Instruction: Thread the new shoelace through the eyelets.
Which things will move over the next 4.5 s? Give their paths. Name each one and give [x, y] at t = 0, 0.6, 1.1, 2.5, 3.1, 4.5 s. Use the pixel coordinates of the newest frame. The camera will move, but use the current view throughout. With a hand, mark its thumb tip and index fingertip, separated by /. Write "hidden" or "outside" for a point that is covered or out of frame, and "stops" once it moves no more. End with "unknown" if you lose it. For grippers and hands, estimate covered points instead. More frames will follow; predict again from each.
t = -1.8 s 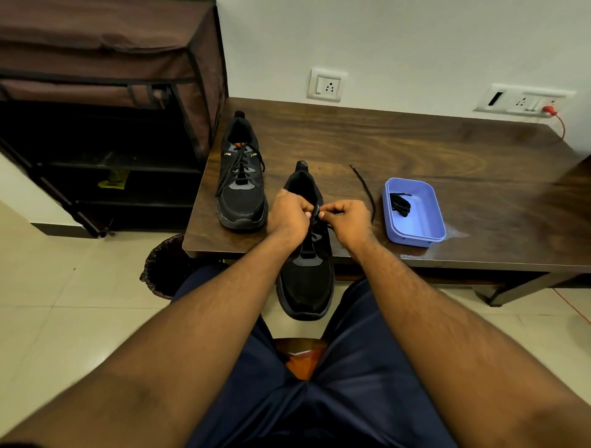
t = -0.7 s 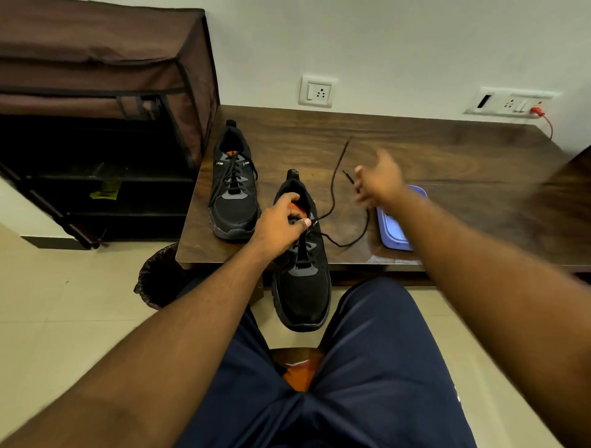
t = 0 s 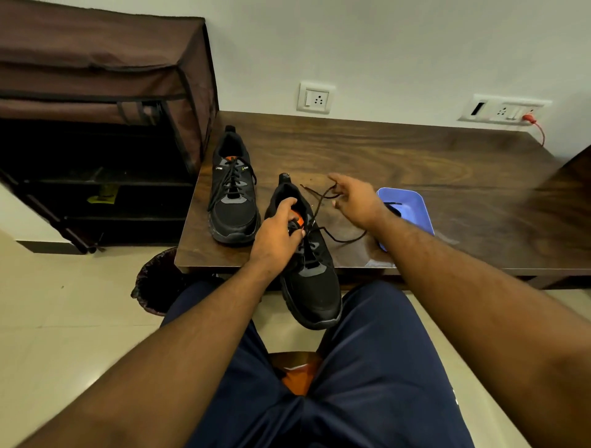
black sneaker with orange insole: [307, 257] [294, 239] [303, 260] [305, 257] [305, 261] [307, 262]
black shoelace: [319, 208] [307, 249] [309, 247] [307, 239] [307, 241] [307, 244]
left hand: [302, 228]/[294, 195] [306, 257]/[322, 260] [297, 253]/[300, 256] [287, 232]/[286, 220] [294, 236]/[287, 222] [298, 231]/[291, 225]
right hand: [336, 204]/[329, 177] [305, 244]/[293, 233] [321, 245]/[305, 219] [308, 210]/[300, 211] [306, 226]/[299, 227] [294, 214]/[312, 205]

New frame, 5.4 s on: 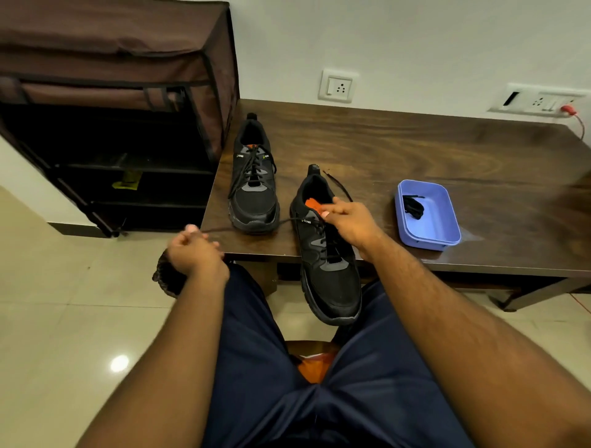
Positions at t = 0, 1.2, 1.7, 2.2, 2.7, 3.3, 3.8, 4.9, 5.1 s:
black sneaker with orange insole: [325, 251] [325, 250] [323, 251] [325, 249] [323, 250] [323, 249] [322, 251] [321, 233] [311, 218]
black shoelace: [300, 221] [324, 224] [327, 229] [333, 211] [327, 217] [331, 205] [325, 223] [328, 195] [318, 187]
left hand: [187, 228]/[192, 231] [228, 210]/[226, 204] [304, 201]/[297, 207] [334, 182]/[340, 179] [311, 207]/[311, 214] [297, 191]/[286, 209] [310, 220]/[302, 201] [299, 159]/[308, 167] [307, 173]/[316, 169]
right hand: [325, 211]/[318, 209] [348, 220]/[352, 232] [353, 200]/[332, 173] [348, 174]/[315, 134] [336, 208]/[324, 205] [364, 192]/[360, 194] [334, 231]/[336, 208] [350, 155]/[348, 154] [325, 175]/[321, 167]

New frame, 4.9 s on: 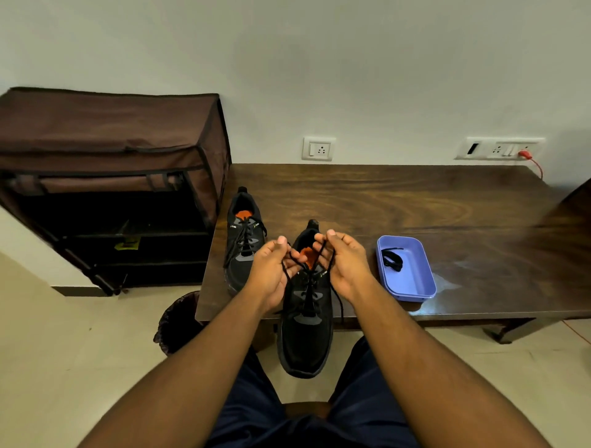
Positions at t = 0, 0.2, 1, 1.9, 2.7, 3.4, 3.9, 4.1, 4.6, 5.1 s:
black sneaker with orange insole: [307, 303] [298, 287] [318, 313] [321, 311] [320, 308] [314, 306] [317, 305] [315, 302] [313, 229] [324, 185]
black shoelace: [308, 273] [301, 264] [316, 281] [315, 287] [314, 282] [316, 283] [330, 182] stops
left hand: [283, 240]/[291, 248] [291, 248]/[298, 246] [299, 262]/[296, 250] [301, 259]/[303, 262] [301, 254]/[294, 258] [287, 303]/[285, 305] [293, 299]/[288, 297] [302, 310]/[284, 281] [304, 237]/[300, 219] [317, 193]/[315, 180]
right hand: [326, 233]/[324, 234] [307, 250]/[303, 242] [320, 260]/[315, 239] [308, 274]/[316, 272] [314, 272]/[320, 263] [343, 256]/[345, 253] [331, 252]/[344, 245] [317, 301]/[330, 271] [313, 241]/[327, 225] [323, 196]/[336, 185]

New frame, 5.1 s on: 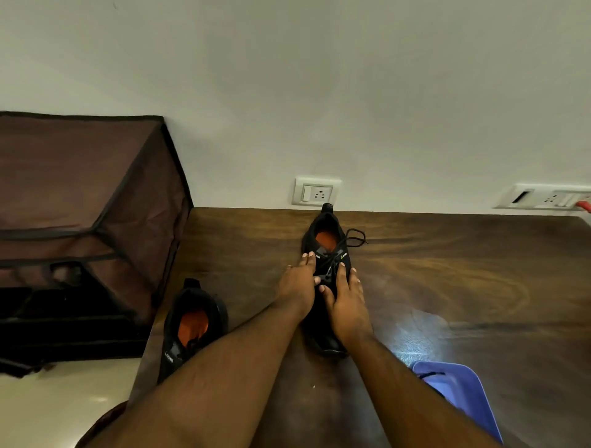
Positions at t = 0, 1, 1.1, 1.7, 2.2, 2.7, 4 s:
black sneaker with orange insole: [326, 279] [325, 322] stops
black sneaker with orange insole: [191, 337] [259, 424] [269, 431] [265, 439] [269, 439] [266, 447] outside
black shoelace: [185, 382] [185, 382] [185, 382] outside outside outside outside
left hand: [314, 276]/[310, 250] outside outside outside outside outside outside
right hand: [323, 284]/[342, 262] outside outside outside outside outside outside

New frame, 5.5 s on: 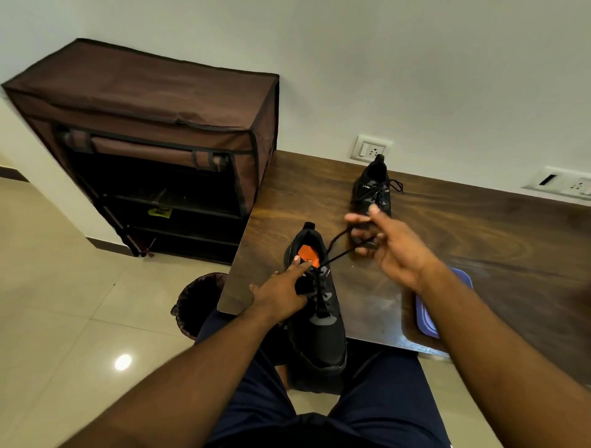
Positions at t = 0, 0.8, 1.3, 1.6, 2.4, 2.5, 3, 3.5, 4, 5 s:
black sneaker with orange insole: [317, 300] [314, 308] [311, 310] [313, 312] [312, 312] [312, 312] [312, 313] [314, 312] [320, 307] [320, 307]
black shoelace: [334, 259] [324, 278] [327, 291] [353, 272] [307, 270] [299, 274] [321, 290] [318, 289] [322, 290] [328, 275]
left hand: [303, 300]/[310, 260] [324, 281]/[322, 271] [316, 281]/[321, 271] [319, 283]/[320, 272] [240, 227]/[256, 250] [209, 229]/[234, 238] [322, 290]/[330, 271] [320, 287]/[318, 269] stops
right hand: [372, 206]/[349, 218] [322, 281]/[319, 276] [323, 308]/[347, 308] [434, 209]/[438, 220] [321, 302]/[329, 276] [321, 302]/[330, 282] [325, 290]/[325, 275] [316, 282]/[316, 286] [328, 277]/[331, 261] [352, 256]/[345, 257]

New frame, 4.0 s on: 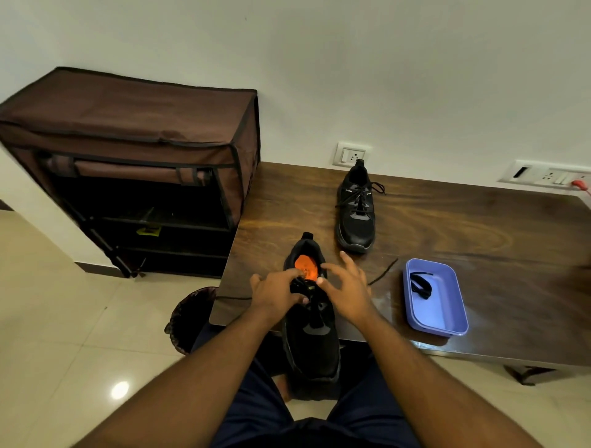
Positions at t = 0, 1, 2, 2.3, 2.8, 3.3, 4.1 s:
black shoelace: [311, 294] [316, 279] [310, 290] [315, 291] [317, 290] [283, 288] [300, 296]
left hand: [306, 294]/[303, 270] [305, 293]/[305, 271] [292, 282]/[295, 283] [312, 279]/[311, 273] [309, 273]/[306, 261] [208, 289]/[211, 290] [251, 277]/[239, 242]
right hand: [315, 281]/[318, 265] [337, 259]/[331, 260] [314, 298]/[322, 262] [312, 300]/[321, 264] [312, 299]/[321, 265] [312, 299]/[320, 266] [311, 301]/[312, 272]

